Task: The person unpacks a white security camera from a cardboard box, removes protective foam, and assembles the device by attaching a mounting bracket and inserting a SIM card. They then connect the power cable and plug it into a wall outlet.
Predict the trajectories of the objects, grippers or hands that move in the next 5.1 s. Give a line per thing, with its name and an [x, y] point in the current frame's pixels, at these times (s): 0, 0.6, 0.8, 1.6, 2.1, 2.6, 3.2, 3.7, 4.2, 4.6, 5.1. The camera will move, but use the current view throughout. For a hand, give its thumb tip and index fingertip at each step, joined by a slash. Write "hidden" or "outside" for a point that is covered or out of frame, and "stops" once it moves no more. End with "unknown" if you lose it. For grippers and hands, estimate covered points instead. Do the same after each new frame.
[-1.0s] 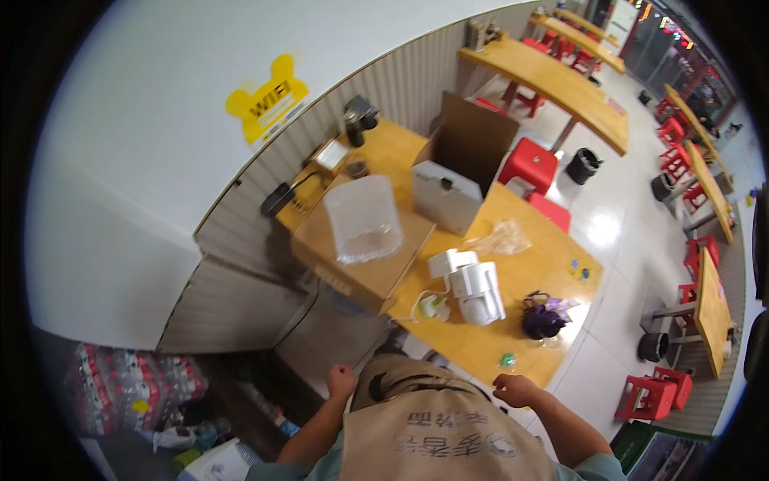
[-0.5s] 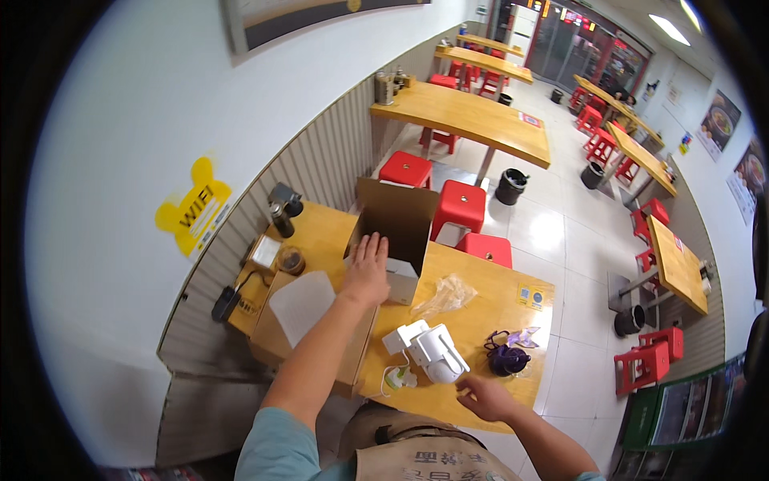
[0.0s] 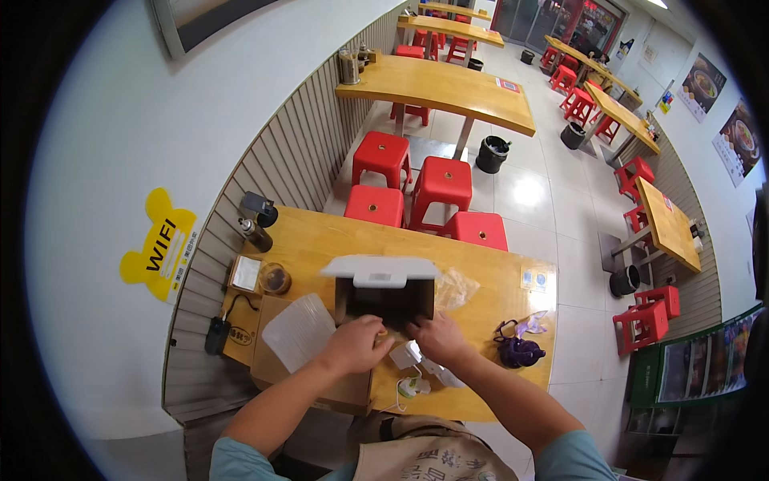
white cardboard product box: [384, 295] [370, 290] [365, 287] [366, 277] [371, 264] stops
white card with QR codes: hidden hidden hidden [386, 284] [423, 385] [458, 379] [468, 392] [463, 389] stops
left hand: [383, 333]/[383, 327] [384, 273]/[384, 264] [382, 272]/[381, 262] [384, 291]/[378, 281] [401, 393]/[418, 379] [443, 387]/[444, 380] [456, 412]/[461, 404] [448, 407]/[451, 401] stops
right hand: [417, 337]/[413, 330] [403, 339]/[401, 336] [400, 335]/[397, 332] [408, 319]/[404, 311] [434, 386]/[423, 386] [479, 394]/[475, 391] [512, 380]/[494, 388] [516, 377]/[498, 378] [509, 386]/[500, 386] stops

